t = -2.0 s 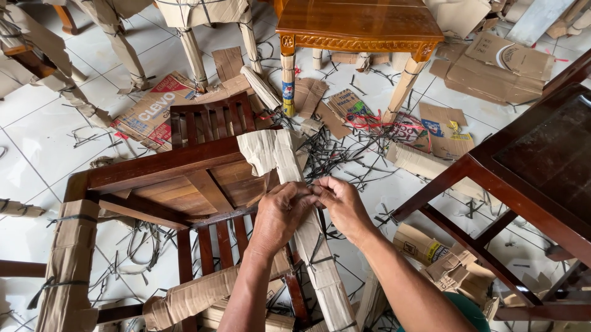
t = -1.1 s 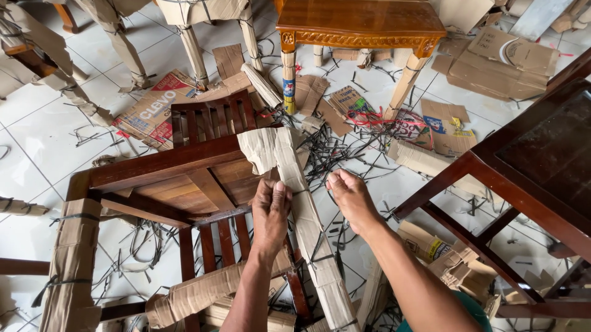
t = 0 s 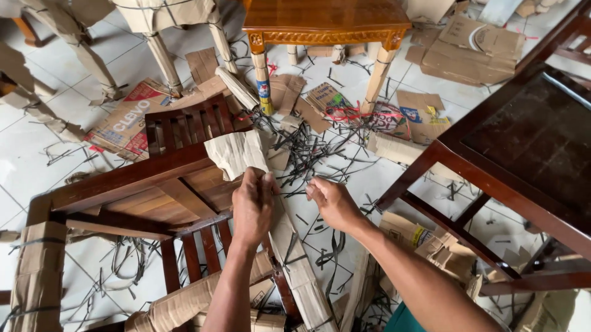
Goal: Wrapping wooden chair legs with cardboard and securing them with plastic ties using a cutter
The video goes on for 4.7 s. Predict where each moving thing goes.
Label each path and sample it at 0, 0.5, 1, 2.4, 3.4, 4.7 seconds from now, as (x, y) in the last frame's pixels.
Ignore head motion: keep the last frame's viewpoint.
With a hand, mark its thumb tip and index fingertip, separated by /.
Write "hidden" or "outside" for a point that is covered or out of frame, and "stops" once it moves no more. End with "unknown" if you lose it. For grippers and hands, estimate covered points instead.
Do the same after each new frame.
black plastic tie: (290, 194) (286, 192) (290, 192) (278, 189) (274, 193) (271, 190)
left hand: (268, 177)/(271, 186) (258, 174)/(265, 183) (268, 173)/(266, 180) (272, 186)/(276, 189) (267, 198)/(264, 185) (259, 198)/(265, 188)
right hand: (310, 190)/(308, 199) (306, 188)/(304, 191) (312, 193)/(308, 197) (286, 198)/(281, 198) (284, 201)/(278, 200) (285, 192)/(275, 192)

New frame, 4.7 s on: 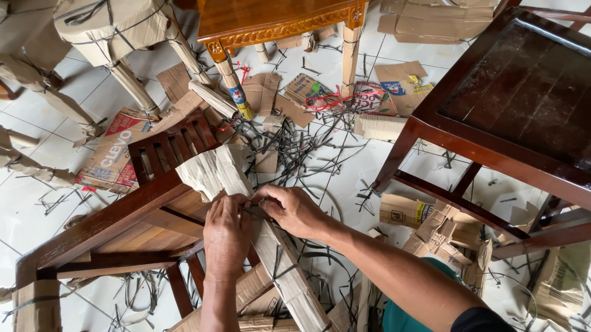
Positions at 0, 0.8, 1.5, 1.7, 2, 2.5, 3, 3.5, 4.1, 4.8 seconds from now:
black plastic tie: (250, 204) (252, 202) (257, 201) (258, 203) (262, 201) (265, 200) (261, 203) (257, 199) (258, 203) (256, 204)
left hand: (241, 213)/(245, 202) (249, 203)/(247, 197) (243, 198)/(251, 206) (241, 197)/(249, 208) (241, 198)/(244, 209) (251, 197)/(257, 194) (265, 210)/(268, 207) (258, 196)/(264, 212) (248, 200)/(258, 198) (251, 216)/(248, 198)
right hand: (263, 203)/(254, 205) (254, 211)/(260, 207) (273, 196)/(270, 203) (271, 194)/(268, 201) (288, 185)/(286, 196) (278, 193)/(277, 206) (264, 200)/(264, 211) (267, 200)/(256, 189) (265, 210)/(262, 206) (268, 203)/(253, 197)

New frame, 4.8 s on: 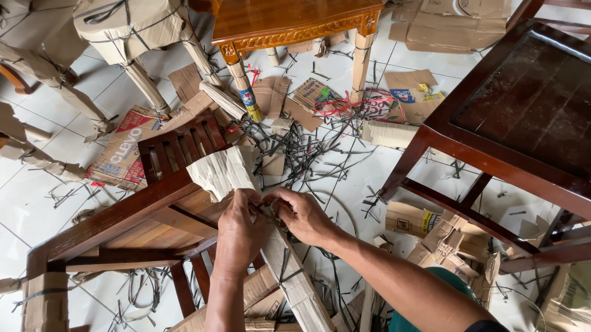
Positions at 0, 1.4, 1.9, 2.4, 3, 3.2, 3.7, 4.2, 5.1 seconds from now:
red utility cutter: hidden hidden hidden hidden outside outside outside outside (308, 251)
black plastic tie: (264, 207) (265, 211) (264, 207) (259, 209) (262, 218) (264, 242) (262, 247) (251, 232) (254, 224)
left hand: (258, 218)/(257, 200) (251, 216)/(259, 212) (246, 221)/(248, 229) (241, 210)/(249, 220) (204, 230)/(209, 232) (195, 252)/(210, 248) (207, 249)/(213, 268) (236, 257)/(242, 256) (243, 237)/(252, 231)
right hand: (276, 205)/(262, 199) (265, 196)/(268, 204) (279, 196)/(280, 203) (281, 198)/(281, 203) (323, 218)/(323, 226) (338, 258)/(342, 264) outside outside (316, 254)/(311, 243)

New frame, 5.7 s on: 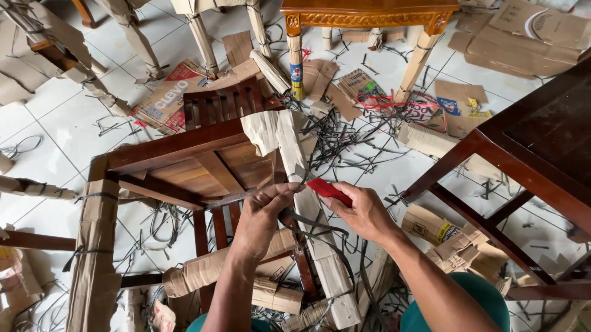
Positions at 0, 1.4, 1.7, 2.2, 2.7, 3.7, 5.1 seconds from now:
dark wooden chair with cardboard-wrapped legs: (218, 201) (218, 201) (218, 201) (218, 201) (222, 229) (253, 236) (249, 226)
red utility cutter: (329, 192) (388, 188) (397, 228) (392, 245) (436, 271) (412, 300) outside
black plastic tie: (297, 194) (283, 227) hidden hidden hidden hidden hidden
left hand: (289, 195)/(298, 189) (270, 222)/(284, 194) (247, 237)/(247, 213) (206, 296)/(198, 280) (109, 322)/outside outside outside
right hand: (326, 207)/(324, 198) (381, 193)/(385, 187) (379, 221)/(385, 220) (385, 243)/(385, 233) (421, 250)/(416, 238) (405, 268)/(395, 272) (375, 310)/(368, 305)

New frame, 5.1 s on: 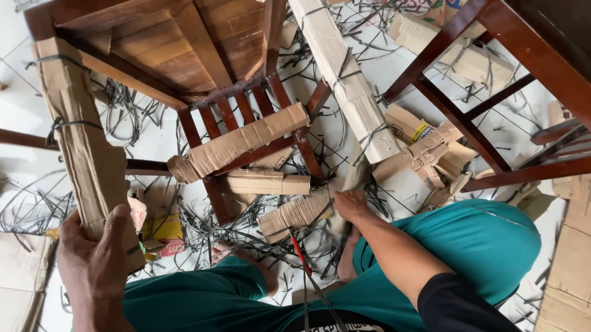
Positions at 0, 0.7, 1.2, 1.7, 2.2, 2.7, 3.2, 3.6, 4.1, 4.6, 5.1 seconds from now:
long black plastic tie: (331, 198) (345, 159) (330, 148) (296, 188) (250, 212) (220, 179) (199, 147) (246, 166) (252, 170) (330, 174) (277, 177)
left hand: (123, 208)/(98, 209) (126, 209)/(89, 213) (125, 208)/(84, 213) (249, 204)/(258, 199) (167, 145)/(186, 152) (92, 160)/(90, 141) (134, 171)/(138, 151) (221, 181)/(233, 170) (239, 182)/(247, 168) (226, 220)/(232, 220) (275, 183)/(288, 176)
right hand: (345, 203)/(338, 200) (356, 163)/(347, 157) (339, 162)/(336, 161) (296, 197)/(297, 199) (316, 228)/(316, 235) (338, 197)/(325, 205) (306, 189)/(301, 185) (269, 178)/(272, 151) (274, 163)/(268, 159) (344, 111)/(333, 127) (279, 194)/(271, 200)

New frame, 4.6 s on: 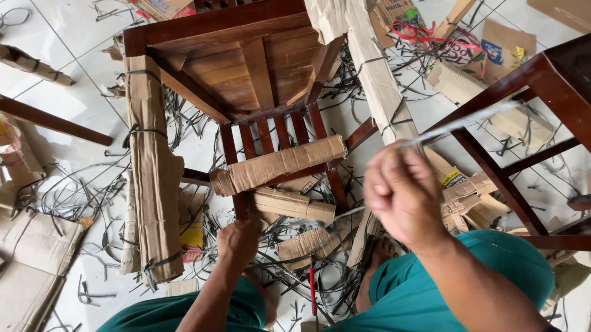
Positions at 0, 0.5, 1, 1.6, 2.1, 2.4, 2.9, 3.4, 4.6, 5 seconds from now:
long black plastic tie: (360, 208) (310, 204) (296, 210) (342, 185) (334, 197) (328, 171) (328, 168) (333, 155) (324, 177) (324, 177)
left hand: (247, 236)/(252, 237) (310, 210)/(321, 205) (292, 187)/(298, 195) (321, 170)/(309, 141) (326, 164)/(308, 156) (331, 158)/(314, 152) (321, 156)/(315, 148) (326, 161)/(314, 150) (306, 170)/(294, 168) (295, 184)/(290, 172)
right hand: (393, 155)/(379, 167) (309, 221)/(300, 225) (306, 245)/(305, 242) (341, 206)/(335, 210) (336, 202)/(331, 201) (330, 172)/(321, 173) (329, 167)/(320, 168) (325, 146)/(321, 162) stops

